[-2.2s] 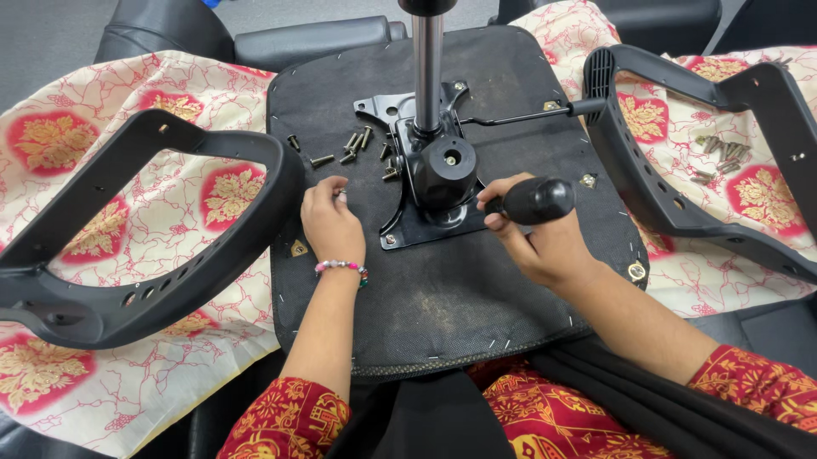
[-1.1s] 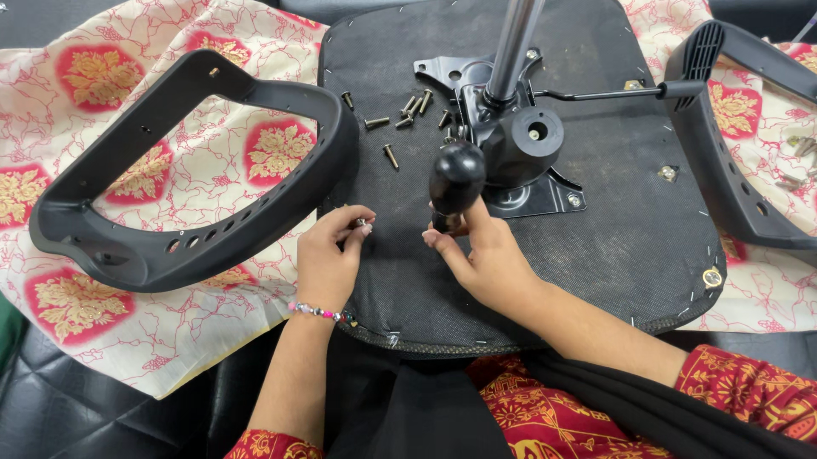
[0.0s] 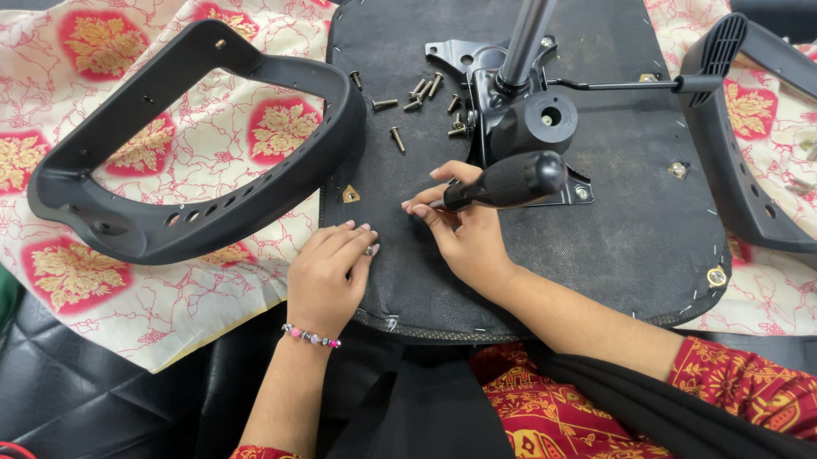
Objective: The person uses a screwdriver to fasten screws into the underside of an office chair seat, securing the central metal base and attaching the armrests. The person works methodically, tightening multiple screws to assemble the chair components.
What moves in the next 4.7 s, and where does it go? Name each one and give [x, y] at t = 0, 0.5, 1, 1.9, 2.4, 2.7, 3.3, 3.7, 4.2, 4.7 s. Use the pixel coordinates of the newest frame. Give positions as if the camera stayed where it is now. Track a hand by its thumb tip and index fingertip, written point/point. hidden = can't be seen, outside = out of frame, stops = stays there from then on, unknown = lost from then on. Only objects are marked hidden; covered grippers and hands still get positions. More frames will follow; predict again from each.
black-handled screwdriver: [492, 189] [493, 185] [502, 180] [481, 233] [477, 237] [474, 240] [481, 229] [477, 178] [462, 186] [453, 182]
small metal screw: [373, 249] [376, 238] [403, 252] [372, 203] [330, 189] [322, 190] [334, 205] [340, 267] [344, 284] [351, 290]
left hand: [368, 248]/[371, 234] [370, 242]/[372, 231] [402, 252]/[408, 242] [367, 205]/[366, 200] [342, 193]/[331, 174] [333, 190]/[329, 176] [343, 210]/[336, 194] [341, 275]/[341, 255] [348, 290]/[347, 274] [352, 294]/[352, 277]
right hand: [419, 208]/[438, 175] [419, 208]/[433, 175] [424, 205]/[442, 172] [423, 194]/[423, 191] [421, 195]/[423, 194] [420, 195]/[422, 194] [420, 198]/[425, 190] [406, 216]/[407, 219] [391, 242]/[397, 235] [386, 246]/[396, 237]

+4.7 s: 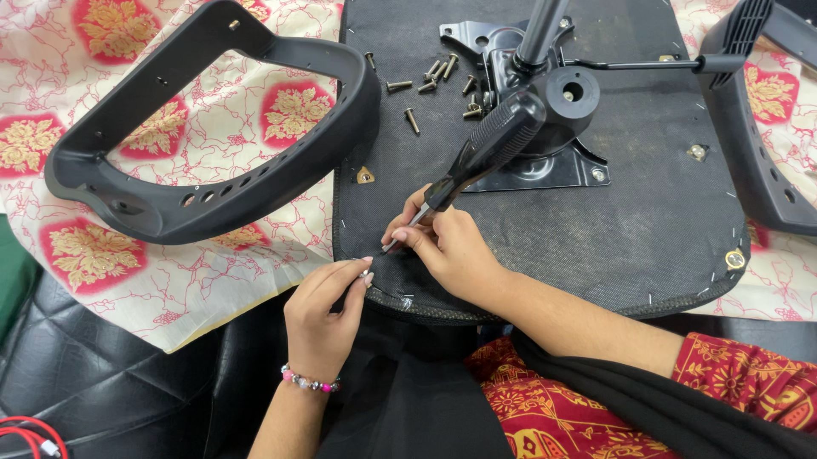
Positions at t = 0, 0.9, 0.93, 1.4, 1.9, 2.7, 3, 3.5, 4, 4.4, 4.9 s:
black-handled screwdriver: [468, 166] [464, 168] [465, 168] [450, 160] [417, 166] [393, 173] [383, 172] [380, 181] [387, 173] [370, 173] [336, 194]
right hand: [399, 230]/[409, 221] [400, 231]/[403, 222] [399, 231]/[403, 223] [384, 235]/[388, 225] [370, 250]/[375, 235] [359, 259]/[370, 240] [358, 261]/[369, 243] [359, 263]/[368, 244] [359, 257]/[368, 241] [357, 260]/[366, 241] [353, 268]/[365, 246]

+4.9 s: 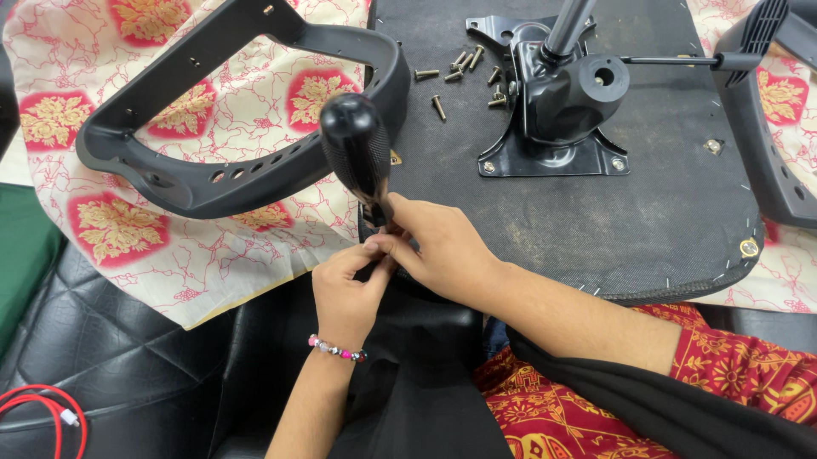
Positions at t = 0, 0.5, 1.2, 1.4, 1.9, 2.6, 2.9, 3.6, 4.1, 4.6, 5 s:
black-handled screwdriver: [364, 168] [354, 168] [368, 182] [363, 195] [413, 129] [442, 200] [443, 194] stops
left hand: [391, 255]/[383, 247] [389, 255]/[388, 245] [388, 260]/[382, 254] [394, 258]/[384, 244] [387, 252]/[391, 243] [394, 253]/[394, 243] [393, 255]/[386, 241] [388, 259]/[372, 239] [387, 261]/[360, 231] stops
right hand: [375, 243]/[388, 222] [371, 249]/[377, 225] [359, 242]/[366, 196] [352, 243]/[359, 199] [398, 172]/[385, 157] [432, 215]/[432, 191] [433, 210]/[432, 182] [389, 258]/[374, 246] [382, 263]/[402, 250] [386, 262]/[388, 245] [384, 261]/[386, 247]

